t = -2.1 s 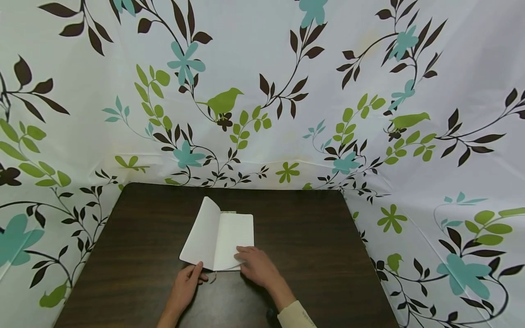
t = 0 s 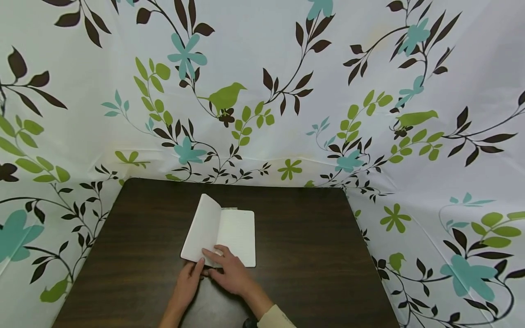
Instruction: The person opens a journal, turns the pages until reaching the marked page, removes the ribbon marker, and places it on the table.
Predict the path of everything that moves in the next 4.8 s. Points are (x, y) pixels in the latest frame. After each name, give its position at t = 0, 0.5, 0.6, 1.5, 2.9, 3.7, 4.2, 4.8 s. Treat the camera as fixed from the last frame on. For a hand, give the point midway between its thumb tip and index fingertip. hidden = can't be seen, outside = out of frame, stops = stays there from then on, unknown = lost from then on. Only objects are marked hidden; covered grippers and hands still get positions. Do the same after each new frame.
right hand: (200, 263) (216, 260) (222, 259) (231, 259) (229, 260) (232, 261) (235, 263) (243, 246)

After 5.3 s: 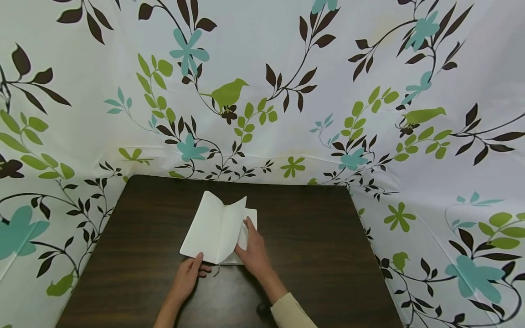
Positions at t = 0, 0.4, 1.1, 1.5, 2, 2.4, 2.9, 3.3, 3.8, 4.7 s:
right hand: (235, 233) (215, 247) (208, 257) (207, 259) (230, 254) (234, 257) stops

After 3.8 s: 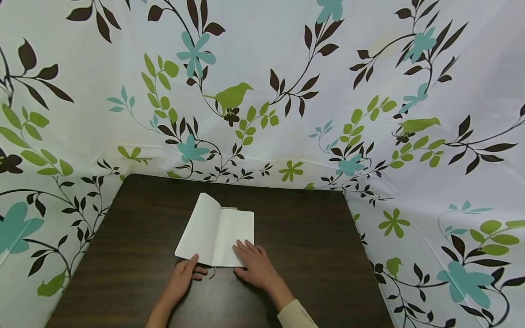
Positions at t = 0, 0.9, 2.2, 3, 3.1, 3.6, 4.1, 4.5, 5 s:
right hand: (229, 262) (231, 260) (234, 243) (206, 263) (205, 265) (202, 268) (222, 263) (226, 264) (226, 264)

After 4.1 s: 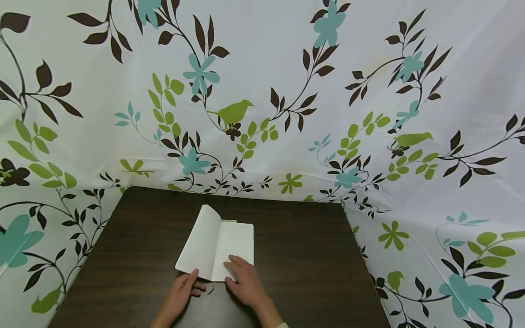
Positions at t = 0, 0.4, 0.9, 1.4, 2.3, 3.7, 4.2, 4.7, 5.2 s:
right hand: (221, 275) (226, 276) (226, 276) (227, 276) (228, 278) (233, 257) (206, 272) (198, 281) (203, 279)

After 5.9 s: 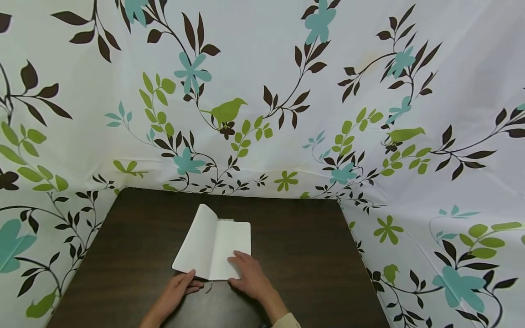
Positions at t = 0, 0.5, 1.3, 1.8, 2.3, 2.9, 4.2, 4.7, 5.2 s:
right hand: (225, 273) (225, 276) (222, 275) (226, 272) (226, 273) (227, 275) (215, 263) (202, 269) (198, 271)

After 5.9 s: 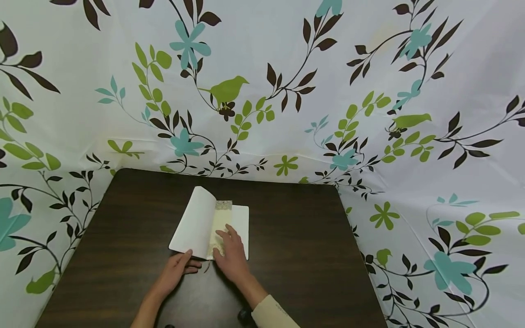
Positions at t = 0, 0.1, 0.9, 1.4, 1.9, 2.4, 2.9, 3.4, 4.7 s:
cream bookmark with patterned ends: (219, 229) (219, 229) (220, 230) (220, 229) (221, 227) (237, 221) (258, 222) (263, 225) (261, 226)
right hand: (210, 244) (215, 240) (226, 237) (220, 243) (222, 241) (241, 234) (264, 235) (270, 237) (226, 258)

